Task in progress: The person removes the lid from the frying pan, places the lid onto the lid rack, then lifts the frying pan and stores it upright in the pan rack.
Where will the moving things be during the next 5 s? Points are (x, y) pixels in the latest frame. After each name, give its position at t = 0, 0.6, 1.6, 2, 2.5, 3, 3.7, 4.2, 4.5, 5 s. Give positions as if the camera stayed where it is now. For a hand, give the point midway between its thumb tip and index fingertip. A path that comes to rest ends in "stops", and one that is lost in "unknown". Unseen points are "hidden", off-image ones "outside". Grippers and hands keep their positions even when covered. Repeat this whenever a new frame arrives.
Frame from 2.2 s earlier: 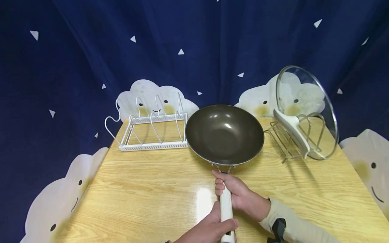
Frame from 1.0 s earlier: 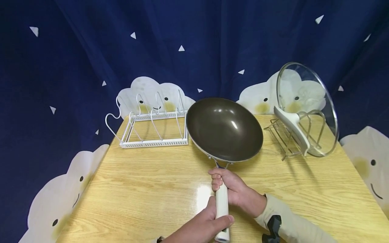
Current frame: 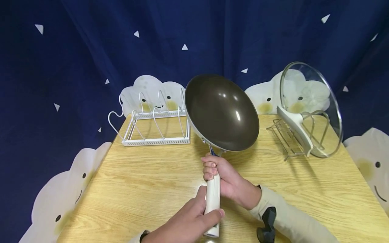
white frying pan with dark interior: (221, 116) (214, 103) (200, 79) (191, 69) (184, 62) (175, 59) (169, 57) (163, 57) (161, 59) (159, 61)
left hand: (222, 205) (216, 198) (207, 186) (202, 182) (197, 175) (192, 171) (186, 170) (182, 170) stops
right hand: (207, 158) (202, 149) (193, 136) (187, 132) (182, 127) (176, 126) (172, 124) (168, 125) stops

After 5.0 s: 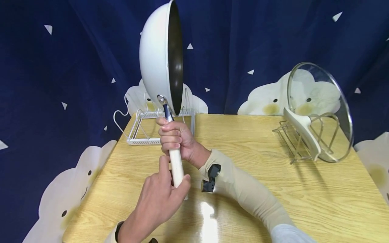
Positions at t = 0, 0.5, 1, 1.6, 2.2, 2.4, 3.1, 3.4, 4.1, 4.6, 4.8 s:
white frying pan with dark interior: (162, 61) (162, 65) (163, 69) (166, 76) (168, 81) (168, 83) (170, 85) (171, 88) (172, 92) (173, 96) (173, 97)
left hand: (182, 170) (181, 169) (182, 167) (185, 167) (187, 167) (188, 167) (190, 166) (191, 168) (192, 170) stops
right hand: (168, 126) (167, 126) (168, 126) (171, 129) (173, 131) (173, 132) (176, 134) (177, 135) (178, 137) (179, 141) (179, 142)

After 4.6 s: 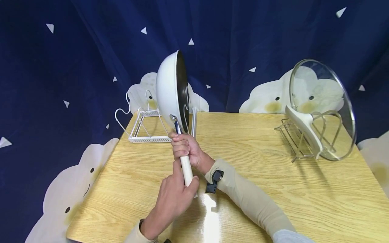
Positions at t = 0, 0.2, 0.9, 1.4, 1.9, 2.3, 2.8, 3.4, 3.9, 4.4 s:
white frying pan with dark interior: (173, 94) (173, 95) (174, 99) stops
left hand: (192, 170) (192, 171) (193, 174) stops
right hand: (179, 139) (179, 140) (179, 142) (180, 144) (179, 145) (179, 146) (178, 148) stops

